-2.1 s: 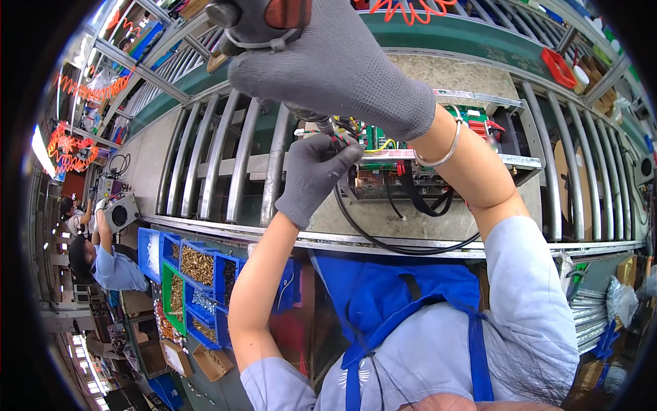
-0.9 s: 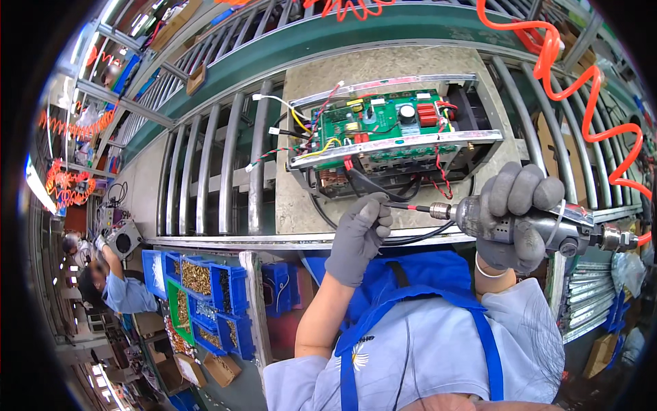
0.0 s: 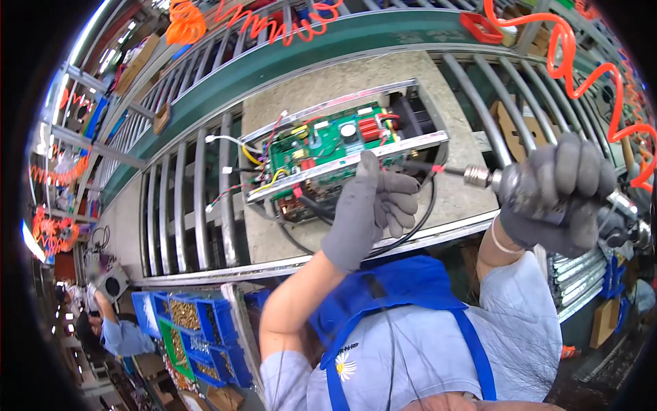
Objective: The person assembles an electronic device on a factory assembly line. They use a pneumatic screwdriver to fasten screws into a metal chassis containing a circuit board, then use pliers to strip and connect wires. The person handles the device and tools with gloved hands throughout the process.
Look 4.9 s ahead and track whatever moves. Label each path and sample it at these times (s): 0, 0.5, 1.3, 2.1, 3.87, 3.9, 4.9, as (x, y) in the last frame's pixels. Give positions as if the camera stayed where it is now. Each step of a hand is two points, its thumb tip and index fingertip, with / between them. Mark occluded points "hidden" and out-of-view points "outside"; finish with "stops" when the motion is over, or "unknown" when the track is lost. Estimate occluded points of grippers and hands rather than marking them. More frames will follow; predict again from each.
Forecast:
pneumatic screwdriver: (544, 193) (561, 97) (517, 49) (506, 48) (533, 70) (534, 69) (480, 36)
left hand: (388, 164)/(403, 179) (420, 150)/(432, 96) (424, 153)/(433, 107) (413, 156)/(436, 97) (427, 153)/(425, 138) (428, 153)/(426, 140) (428, 157)/(421, 142)
right hand: (582, 212)/(589, 199) (536, 84)/(521, 41) (498, 27)/(481, 16) (497, 28)/(476, 11) (512, 41)/(498, 9) (513, 44)/(499, 11) (456, 13)/(462, 12)

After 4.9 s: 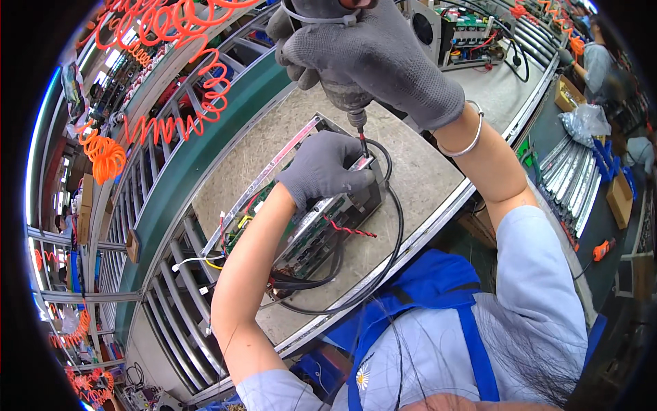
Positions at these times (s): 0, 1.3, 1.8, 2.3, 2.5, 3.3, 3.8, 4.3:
pneumatic screwdriver: (334, 46) (417, 258) (382, 341) (421, 304) (444, 287) (430, 265) (430, 269) (436, 269)
metal chassis with circuit board and power cord: (303, 211) (292, 223) stops
left hand: (370, 178)/(357, 166) (390, 294)/(366, 277) (273, 407)/(270, 408) outside outside outside (257, 345)/(248, 319) (300, 185)/(303, 172)
right hand: (293, 41)/(300, 33) (377, 269)/(355, 251) (397, 356)/(365, 333) (441, 329)/(397, 290) (460, 313)/(416, 270) (425, 290)/(413, 234) (435, 297)/(406, 240) (449, 295)/(410, 245)

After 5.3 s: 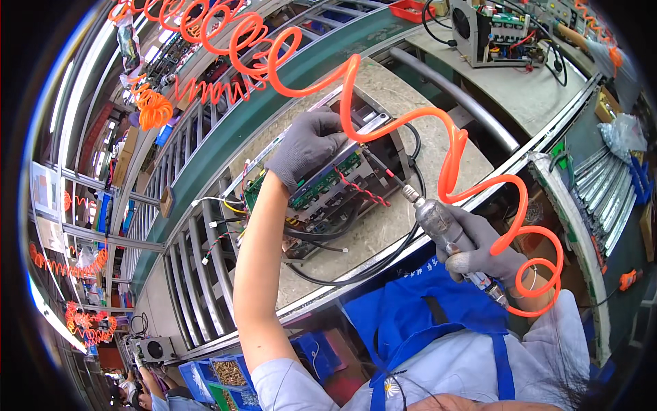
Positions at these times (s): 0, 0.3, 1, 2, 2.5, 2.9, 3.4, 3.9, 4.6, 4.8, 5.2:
pneumatic screwdriver: (452, 238) (450, 237) (431, 254) (439, 253) (422, 285) (383, 295) (379, 296) (374, 289) (374, 292) (371, 295) (365, 298)
left hand: (348, 138)/(352, 130) (346, 141)/(350, 133) (343, 145)/(352, 134) (342, 144)/(349, 134) (254, 163)/(262, 144) (238, 204)/(247, 185) (229, 197)/(249, 184) (239, 185)/(252, 171) (277, 198)/(283, 189) (276, 199)/(282, 190) (271, 203)/(281, 193)
right hand: (455, 266)/(428, 220) (475, 238)/(432, 234) (441, 247)/(416, 246) (440, 243)/(417, 236) (421, 304)/(396, 264) (375, 317)/(360, 269) (371, 316)/(358, 268) (381, 286)/(355, 276) (370, 305)/(355, 276) (363, 312)/(353, 275) (359, 306)/(348, 286)

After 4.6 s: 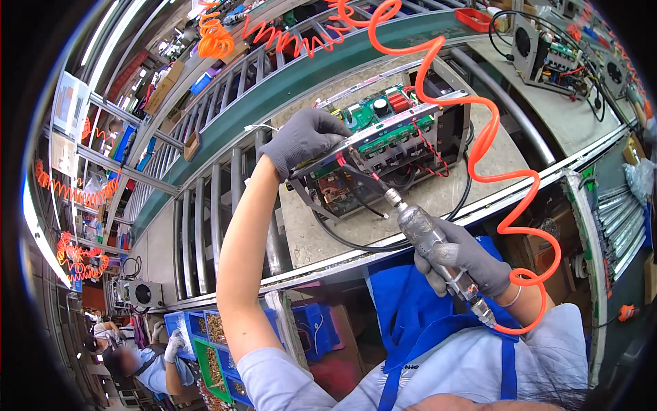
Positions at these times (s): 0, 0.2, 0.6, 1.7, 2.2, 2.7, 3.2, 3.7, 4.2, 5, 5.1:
pneumatic screwdriver: (433, 247) (431, 249) (426, 250) (400, 269) (567, 217) hidden hidden hidden hidden hidden hidden
metal chassis with circuit board and power cord: (380, 144) (381, 144) (379, 141) (385, 142) (379, 139) (384, 146) (384, 146) (384, 143) (410, 134) stops
left hand: (340, 143)/(346, 136) (340, 143)/(345, 137) (335, 144)/(345, 139) (336, 124)/(342, 126) (314, 109)/(320, 107) (199, 313)/(204, 313) (198, 352)/(206, 353) (352, 261)/(324, 245) (281, 185)/(278, 182) (251, 133)/(246, 140) (240, 108)/(235, 115)
right hand: (434, 256)/(411, 231) (429, 259)/(408, 231) (426, 252)/(405, 239) (403, 248)/(384, 273) (571, 197)/(564, 200) (557, 182)/(548, 181) (525, 147)/(510, 146) (459, 161)/(457, 138) (477, 157)/(476, 138) (481, 161)/(479, 146) (475, 163)/(473, 148)

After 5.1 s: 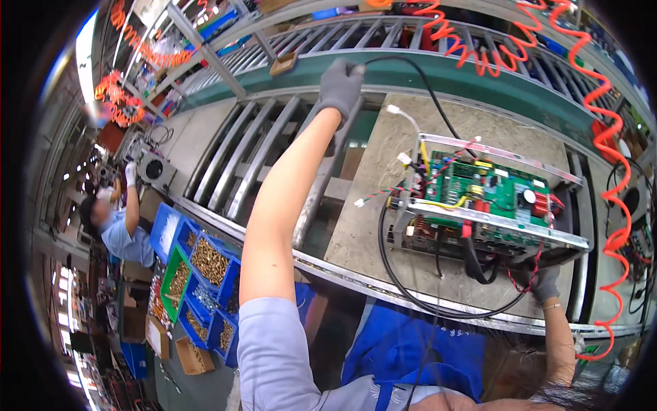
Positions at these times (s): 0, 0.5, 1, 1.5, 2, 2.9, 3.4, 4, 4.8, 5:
metal chassis with circuit board and power cord: (493, 206) (484, 204) (411, 183) (286, 159) (236, 153) (234, 160) stops
metal chassis with circuit board and power cord: (646, 247) (646, 247) (646, 247) (646, 247) (646, 247) (640, 227) (605, 202) (565, 194) (513, 166) (481, 155)
gray pallet board: (452, 231) (452, 231) (452, 231) (343, 186) (286, 166) stops
gray pallet board: (620, 276) (620, 276) (620, 276) (620, 276) (620, 276) (620, 276) (587, 249) (530, 244) (480, 245) (480, 245)
left hand: (366, 67)/(355, 69) (534, 181)/(539, 153) (536, 238)/(553, 212) (342, 143)/(327, 114) (241, 150)/(224, 127) (380, 291)/(381, 274) (383, 284)/(384, 267) (443, 180)/(426, 148) (452, 161)/(445, 147) (420, 153)/(415, 144)
right hand: (526, 270)/(534, 256) (520, 265)/(531, 246) (460, 248)/(474, 221) (378, 229)/(387, 195) (627, 244)/(642, 229) (626, 196)/(642, 204) (578, 165)/(581, 171) (521, 297)/(519, 278) (547, 241)/(578, 226) (520, 234)/(554, 216)

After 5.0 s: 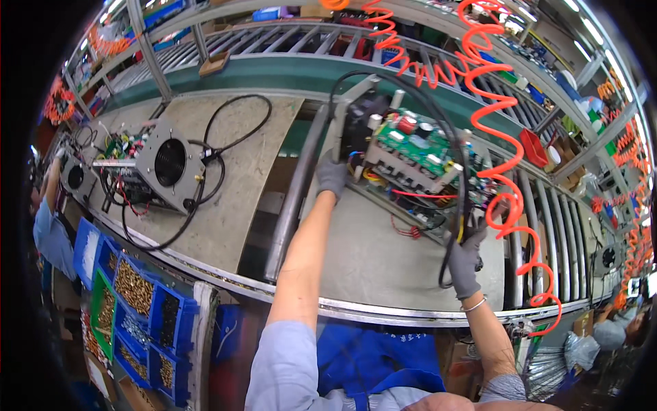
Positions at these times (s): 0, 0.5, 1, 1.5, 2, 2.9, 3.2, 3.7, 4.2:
metal chassis with circuit board and power cord: (411, 162) (375, 167) (367, 214) (344, 196) (354, 191) (372, 216) stops
left hand: (345, 161)/(340, 152) (300, 177)/(297, 172) (277, 232)/(268, 225) (274, 236)/(266, 229) (270, 235)/(260, 229) (449, 175)/(440, 174) (461, 173)/(462, 165) (477, 197)/(476, 183) (435, 193)/(434, 162)
right hand: (451, 235)/(484, 217) (432, 221)/(445, 211) (437, 280)/(455, 262) (523, 254)/(519, 252) (446, 182)/(447, 181) (497, 199)/(487, 187) (497, 179)/(488, 168) (497, 196)/(490, 170) (503, 247)/(501, 227)

